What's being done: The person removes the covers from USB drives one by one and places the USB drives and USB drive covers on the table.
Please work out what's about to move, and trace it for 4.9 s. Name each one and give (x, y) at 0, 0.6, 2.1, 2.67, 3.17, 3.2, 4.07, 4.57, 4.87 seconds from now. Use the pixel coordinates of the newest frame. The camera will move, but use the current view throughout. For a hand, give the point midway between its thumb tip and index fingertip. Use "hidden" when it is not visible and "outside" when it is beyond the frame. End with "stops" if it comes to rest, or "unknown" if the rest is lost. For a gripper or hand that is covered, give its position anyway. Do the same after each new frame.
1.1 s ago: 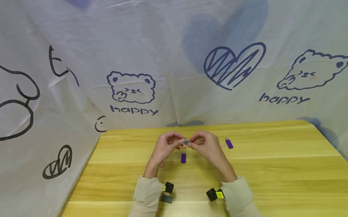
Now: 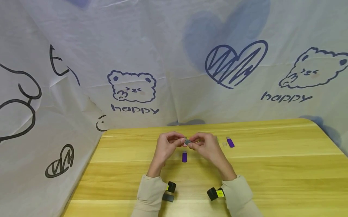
gray USB drive: (188, 142) (186, 142) (209, 144) (206, 155) stops
clear USB cover: (185, 140) (184, 140) (175, 140) (179, 140) (185, 144) (185, 144) (198, 158) stops
left hand: (183, 137) (182, 137) (174, 136) (178, 139) (183, 142) (184, 142) (195, 154) (195, 154) (193, 151)
right hand: (187, 141) (186, 142) (205, 140) (202, 149) (202, 152) (202, 152) (205, 149) stops

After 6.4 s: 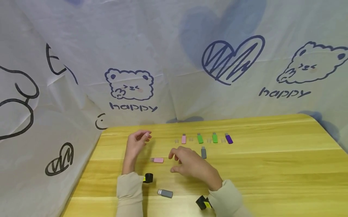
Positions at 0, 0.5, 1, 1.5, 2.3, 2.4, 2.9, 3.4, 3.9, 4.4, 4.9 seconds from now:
gray USB drive: (166, 193) (166, 193) (162, 193) (162, 192) (173, 165) (176, 160) (188, 146) (189, 142) stops
clear USB cover: (159, 192) (159, 192) (159, 192) (159, 192) (170, 165) (173, 161) (185, 144) (187, 141) stops
left hand: (150, 131) (147, 134) (146, 134) (147, 134) (160, 132) (163, 132) (177, 134) (184, 136) stops
right hand: (169, 163) (161, 181) (160, 188) (163, 188) (170, 164) (173, 159) (185, 144) (188, 141) stops

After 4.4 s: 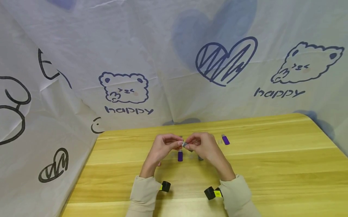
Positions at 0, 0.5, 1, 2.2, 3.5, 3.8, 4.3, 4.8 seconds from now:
gray USB drive: (186, 145) (185, 145) (191, 147) (218, 151) (216, 155) stops
clear USB cover: (183, 143) (183, 143) (173, 139) (183, 143) (210, 154) (209, 156) stops
left hand: (180, 140) (181, 139) (171, 135) (181, 140) (207, 149) (207, 151) (206, 151) (196, 140)
right hand: (183, 143) (183, 144) (189, 145) (214, 146) (220, 143) (221, 144) (221, 144) (218, 140)

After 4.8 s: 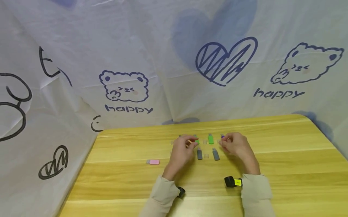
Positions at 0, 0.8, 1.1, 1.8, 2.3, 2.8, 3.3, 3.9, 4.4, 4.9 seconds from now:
pink USB drive: (154, 162) (154, 162) (154, 162) (152, 162) (153, 164) (160, 157) (177, 148) (187, 141) stops
clear USB cover: (148, 162) (148, 162) (148, 162) (148, 162) (149, 166) (155, 157) (171, 146) (182, 138) stops
left hand: (195, 139) (155, 126) (147, 127) (138, 132) (140, 133) (144, 133) (159, 131) (178, 135) (182, 136) (182, 136)
right hand: (217, 140) (184, 138) (167, 142) (151, 158) (154, 161) (159, 155) (172, 146) (184, 138) stops

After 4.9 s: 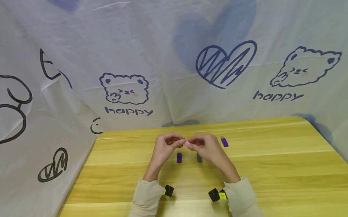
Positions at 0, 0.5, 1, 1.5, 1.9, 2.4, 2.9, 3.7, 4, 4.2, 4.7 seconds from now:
pink USB drive: (188, 144) (187, 145) (187, 145) (193, 145) (212, 138) (233, 146) (232, 154) stops
clear USB cover: (184, 141) (184, 142) (184, 142) (166, 136) (168, 136) (176, 139) (180, 141) (193, 147) (212, 149) (220, 151) hidden
left hand: (182, 138) (182, 139) (183, 139) (166, 133) (167, 134) (174, 137) (177, 138) (191, 144) (208, 146) (216, 148) unknown
right hand: (184, 142) (184, 143) (185, 143) (190, 144) (207, 136) (229, 142) (227, 150) (230, 149) (236, 144) (238, 143) unknown

